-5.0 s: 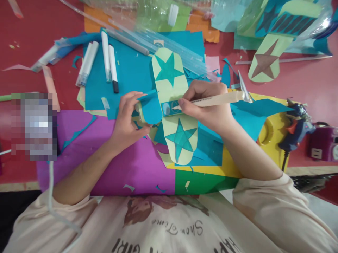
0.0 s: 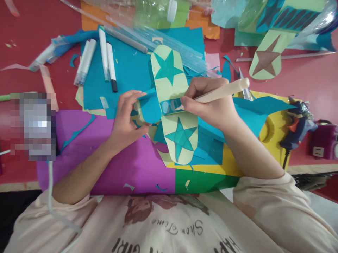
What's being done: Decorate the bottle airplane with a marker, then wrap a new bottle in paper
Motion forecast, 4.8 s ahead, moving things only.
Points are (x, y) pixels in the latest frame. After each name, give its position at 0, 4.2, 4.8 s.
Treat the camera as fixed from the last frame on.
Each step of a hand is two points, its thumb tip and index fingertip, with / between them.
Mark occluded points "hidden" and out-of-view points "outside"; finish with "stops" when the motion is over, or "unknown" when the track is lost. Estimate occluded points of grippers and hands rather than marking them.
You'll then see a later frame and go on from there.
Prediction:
right hand: (178, 100)/(191, 106) (177, 94)/(190, 102) (173, 95)/(188, 102)

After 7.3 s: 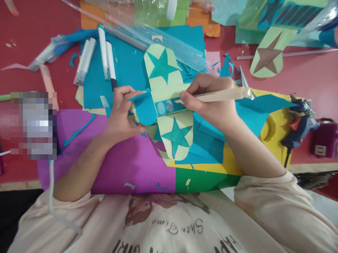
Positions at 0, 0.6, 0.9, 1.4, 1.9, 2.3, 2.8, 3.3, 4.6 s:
cream marker pen: (212, 97) (212, 97) (212, 97) (212, 97) (218, 89) (214, 92) (217, 92) (219, 91) (212, 97)
right hand: (173, 93)/(187, 102) (173, 98)/(188, 105) (174, 99)/(189, 106) (178, 100)/(192, 106) (178, 83)/(193, 96) (175, 88)/(191, 97) (177, 87)/(196, 97) (179, 85)/(198, 97) (178, 99)/(192, 106)

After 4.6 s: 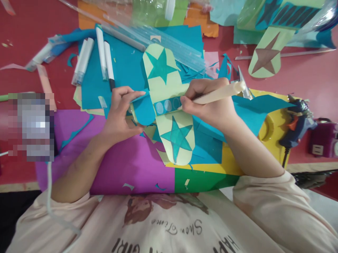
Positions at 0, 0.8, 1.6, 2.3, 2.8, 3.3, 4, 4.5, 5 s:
right hand: (177, 99)/(190, 107) (175, 88)/(190, 98) (176, 97)/(191, 106) (174, 87)/(190, 98) (174, 91)/(191, 102) (179, 99)/(193, 105) (176, 88)/(189, 97) (177, 98)/(192, 105) (177, 98)/(193, 105)

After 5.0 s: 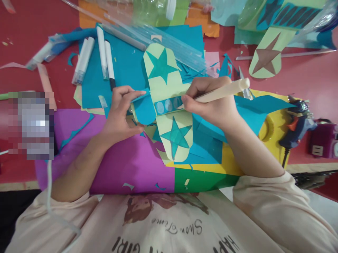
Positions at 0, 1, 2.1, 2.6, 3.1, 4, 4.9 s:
cream marker pen: (213, 95) (216, 94) (216, 91) (215, 94) (215, 93) (216, 93) (253, 75)
green paper-covered bottle airplane with teal stars: (164, 106) (164, 106) (163, 106) (164, 106) (164, 106) (164, 106) (158, 102)
left hand: (147, 122)/(146, 93) (147, 121)/(147, 93) (148, 120)/(146, 93) (147, 121)/(146, 93) (146, 120)/(146, 93) (147, 121)/(146, 93) (142, 121)/(136, 95)
right hand: (177, 97)/(193, 105) (178, 96)/(194, 103) (177, 86)/(191, 98) (177, 92)/(192, 102) (179, 92)/(193, 103) (178, 94)/(192, 103) (214, 55)/(208, 87)

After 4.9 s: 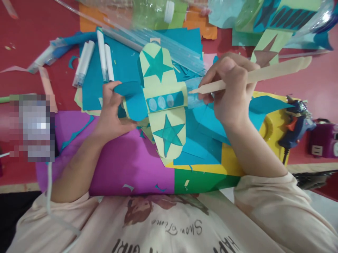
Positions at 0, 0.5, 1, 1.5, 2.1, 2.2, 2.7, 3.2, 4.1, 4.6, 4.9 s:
cream marker pen: (249, 77) (219, 93) (213, 95) (212, 98) (211, 97) (212, 97) (215, 92) (218, 92) (219, 94) (213, 97) (221, 89)
left hand: (142, 122)/(136, 97) (140, 122)/(137, 94) (141, 121)/(140, 91) stops
right hand: (211, 58)/(206, 89) (180, 83)/(196, 96) (178, 87)/(190, 97) (175, 95)/(188, 102) (175, 98)/(192, 104) (177, 96)/(195, 103) (178, 84)/(195, 94) (181, 84)/(195, 96) (181, 89)/(199, 101) (174, 95)/(195, 104) (180, 87)/(197, 100)

